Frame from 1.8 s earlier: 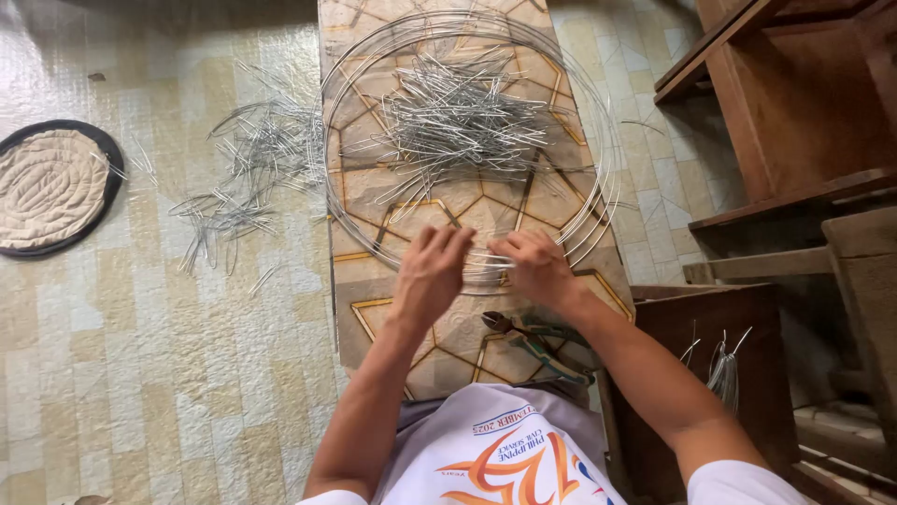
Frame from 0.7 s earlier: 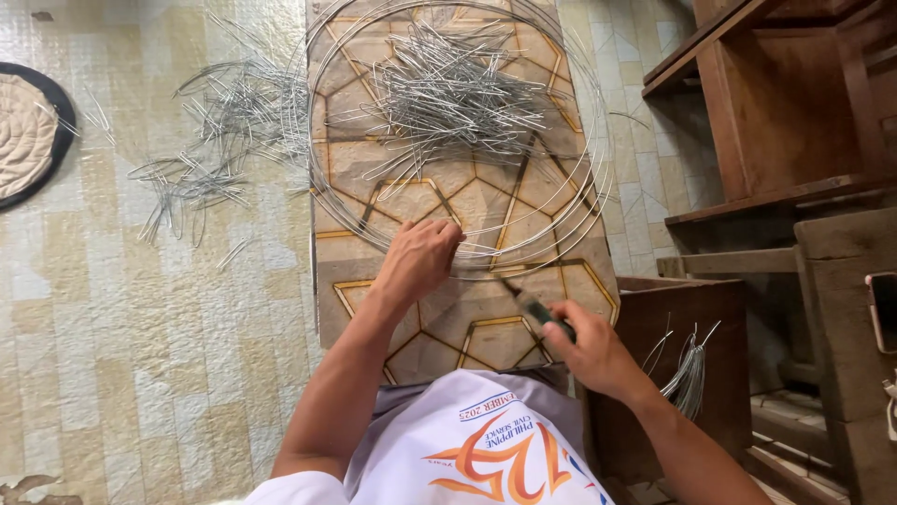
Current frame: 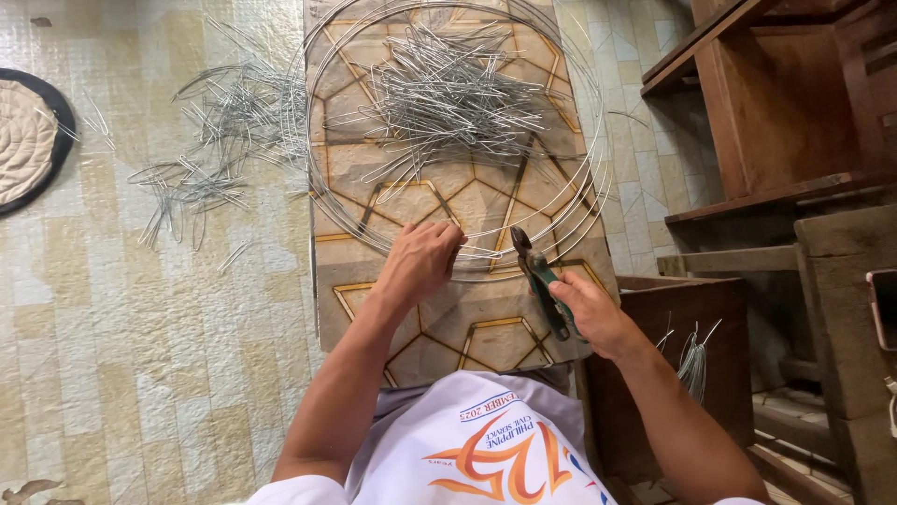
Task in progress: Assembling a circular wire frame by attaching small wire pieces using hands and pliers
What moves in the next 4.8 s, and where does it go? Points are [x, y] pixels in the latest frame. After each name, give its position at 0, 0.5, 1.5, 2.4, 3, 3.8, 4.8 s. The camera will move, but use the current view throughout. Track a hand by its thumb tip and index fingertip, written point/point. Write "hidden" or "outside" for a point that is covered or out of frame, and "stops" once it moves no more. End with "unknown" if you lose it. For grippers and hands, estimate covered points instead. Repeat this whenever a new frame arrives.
green-handled cutting pliers: [541, 282] [538, 280] [538, 278] [537, 275] [537, 280] [527, 323] [527, 323]
large circular wire coil: [458, 133] [458, 136] [455, 135] [454, 135] [453, 135] [456, 132] [477, 133]
left hand: [461, 247]/[453, 248] [460, 252]/[453, 251] [464, 256]/[457, 257] [462, 255]/[454, 257] [463, 252]/[455, 257] [464, 255]/[456, 256] [463, 283]/[463, 279]
right hand: [548, 277]/[547, 292] [541, 273]/[537, 288] [521, 300]/[532, 293] [516, 294]/[529, 302] [520, 300]/[525, 296] [530, 263]/[532, 239] [509, 250]/[502, 237]

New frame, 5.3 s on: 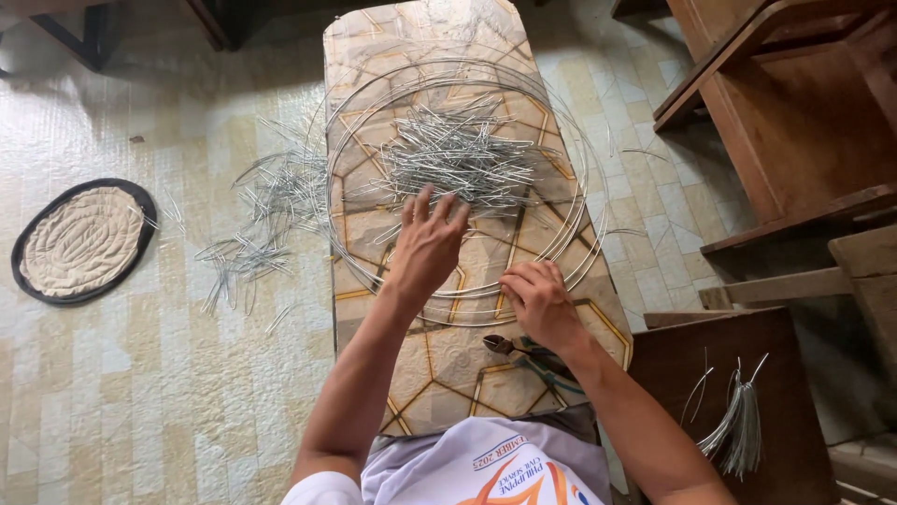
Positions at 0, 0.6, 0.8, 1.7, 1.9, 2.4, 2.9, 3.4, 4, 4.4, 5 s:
large circular wire coil: [467, 189] [463, 196] [464, 197] [470, 183] [466, 184] [469, 194] [467, 194] [452, 187] stops
small bunch of short wire pieces: hidden hidden hidden hidden hidden hidden [418, 252] [436, 264] [441, 254] stops
left hand: [456, 234]/[465, 213] [450, 299]/[449, 293] [451, 310]/[452, 303] [379, 297]/[391, 278] [419, 311]/[433, 293] [366, 293]/[384, 283] [405, 232]/[415, 224] [437, 252]/[432, 235] [454, 261]/[453, 247] [453, 258]/[461, 251] [448, 256]/[459, 248]
right hand: [501, 289]/[500, 282] [493, 301]/[492, 296] [500, 296]/[506, 295] [453, 301]/[460, 302] [490, 285]/[499, 288] [459, 314]/[472, 316] [453, 277]/[448, 278] [462, 273]/[452, 263] [463, 268]/[458, 262] stops

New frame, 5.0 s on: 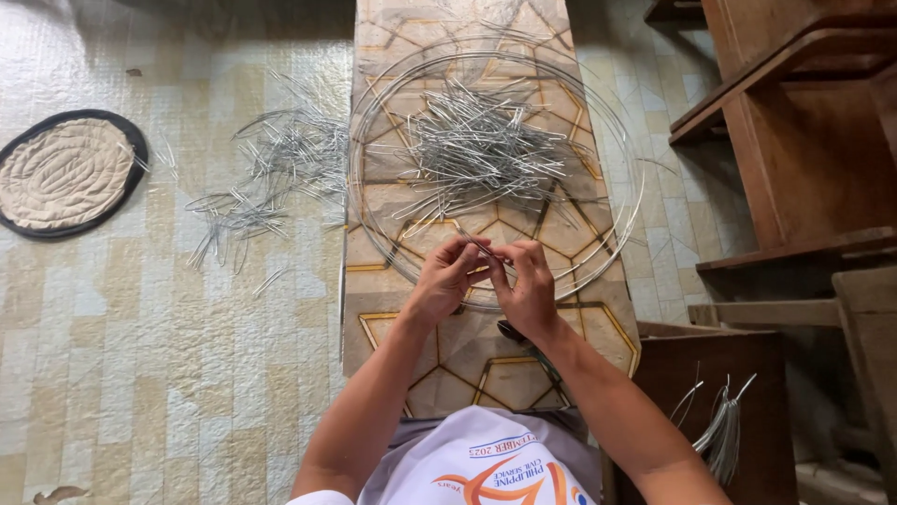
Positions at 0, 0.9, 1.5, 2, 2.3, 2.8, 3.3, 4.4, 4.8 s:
large circular wire coil: [496, 175] [495, 176] [498, 176] [502, 173] [502, 172] [517, 160] [513, 159] [532, 158] [522, 161]
small bunch of short wire pieces: [476, 244] [455, 246] [461, 251] [460, 245] [451, 245] [454, 255] [452, 255] [447, 232] [448, 230]
left hand: [478, 246]/[489, 238] [437, 230]/[449, 230] [448, 235]/[457, 232] [432, 229]/[453, 233] [422, 225]/[441, 236] [424, 227]/[438, 257] [431, 227]/[437, 259] [454, 243]/[446, 225] [453, 236]/[440, 227]
right hand: [489, 257]/[494, 249] [485, 262]/[487, 252] [492, 263]/[489, 257] [492, 266]/[489, 264] [485, 268]/[482, 268] [482, 274]/[486, 272] [492, 281]/[481, 281] [502, 256]/[500, 260] [504, 257]/[503, 262]

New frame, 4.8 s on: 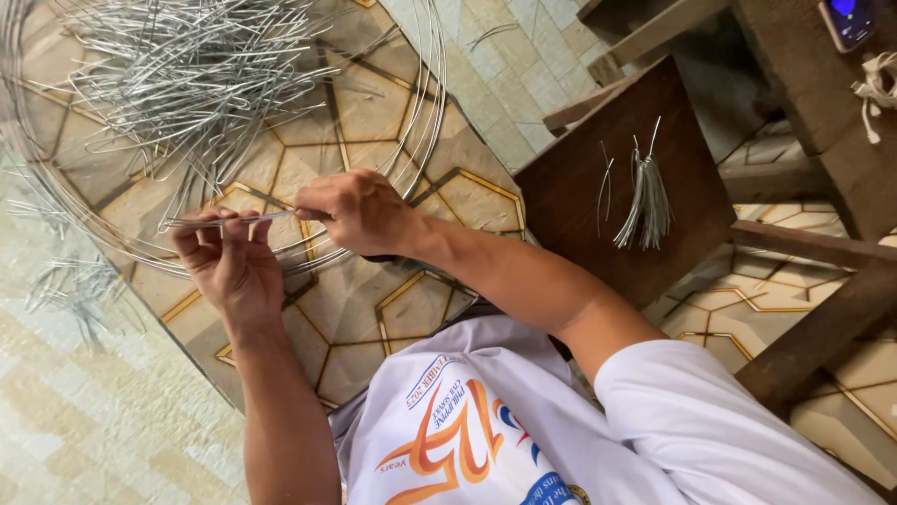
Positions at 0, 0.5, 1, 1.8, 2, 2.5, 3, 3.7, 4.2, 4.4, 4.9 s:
large circular wire coil: [217, 77] [196, 116] [182, 133] [212, 103] [211, 105] [202, 107] [202, 97] [193, 122] stops
small bunch of short wire pieces: [217, 222] [237, 220] [233, 223] [221, 233] [249, 235] [210, 266] [275, 292] [345, 320] stops
left hand: [233, 221]/[207, 223] [269, 226]/[261, 210] [272, 223]/[253, 220] [272, 229]/[262, 228] [275, 234]/[279, 231] [222, 265]/[205, 245] [328, 310]/[311, 316] [287, 242]/[287, 233] [292, 260]/[276, 229] [318, 255]/[295, 223] [295, 254]/[293, 231]
right hand: [303, 210]/[305, 218] [295, 217]/[292, 224] [293, 239]/[269, 214] [308, 216]/[297, 219] [307, 217]/[297, 220] [301, 233]/[292, 230] [301, 228]/[293, 225] [286, 239]/[283, 234] [294, 235]/[292, 243] [287, 251]/[286, 243] [288, 249]/[278, 223]

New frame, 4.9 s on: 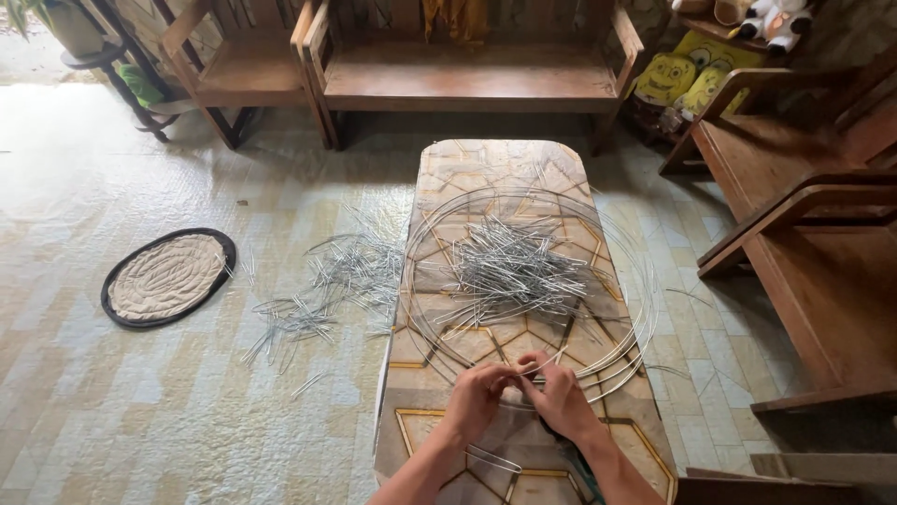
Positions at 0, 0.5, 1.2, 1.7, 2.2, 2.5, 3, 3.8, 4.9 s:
left hand: [504, 388]/[521, 373] [516, 370]/[521, 368] [531, 389]/[529, 379] [530, 393]/[526, 381] [538, 391]/[532, 382] [536, 391]/[530, 386] [533, 383]/[531, 375] [534, 382]/[530, 377] [558, 361]/[555, 348]
right hand: [514, 379]/[518, 363] [531, 396]/[531, 396] [537, 377]/[547, 377] [537, 380]/[547, 383] [540, 378]/[548, 378] [538, 379]/[551, 376] [540, 370]/[549, 369] [538, 370]/[548, 370] [550, 371]/[549, 382]

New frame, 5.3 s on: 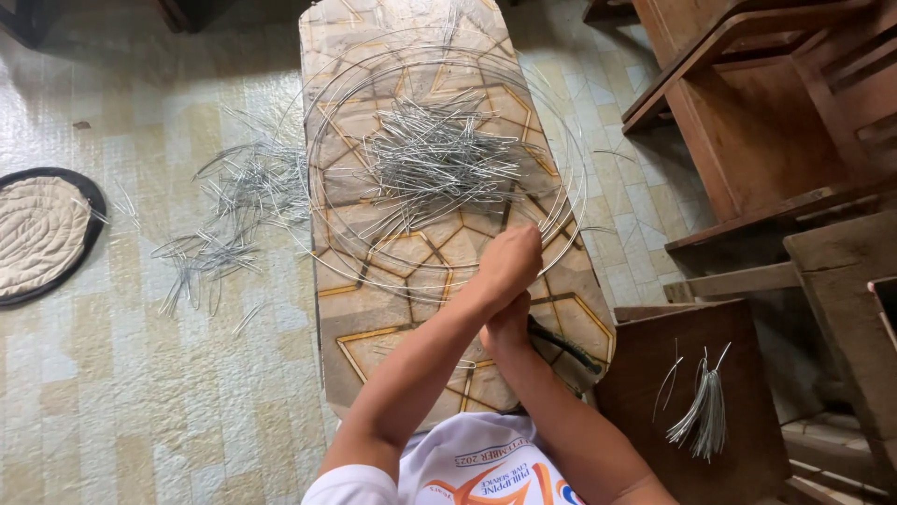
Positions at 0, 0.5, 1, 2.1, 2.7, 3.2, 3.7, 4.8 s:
green-handled cutting pliers: [555, 341] [555, 341] [555, 341] [555, 341] [524, 338] [530, 338] [530, 338] [517, 334]
left hand: [535, 254]/[531, 256] [536, 246]/[534, 243] [537, 245]/[535, 239] [520, 248]/[525, 249] [467, 293]/[462, 293] [468, 308]/[465, 306] stops
right hand: [501, 278]/[492, 277] [493, 276]/[488, 278] [485, 279]/[486, 283] [482, 298]/[497, 304] [527, 364]/[540, 344] [534, 334]/[528, 343] [536, 339]/[532, 346] [507, 343]/[519, 349]

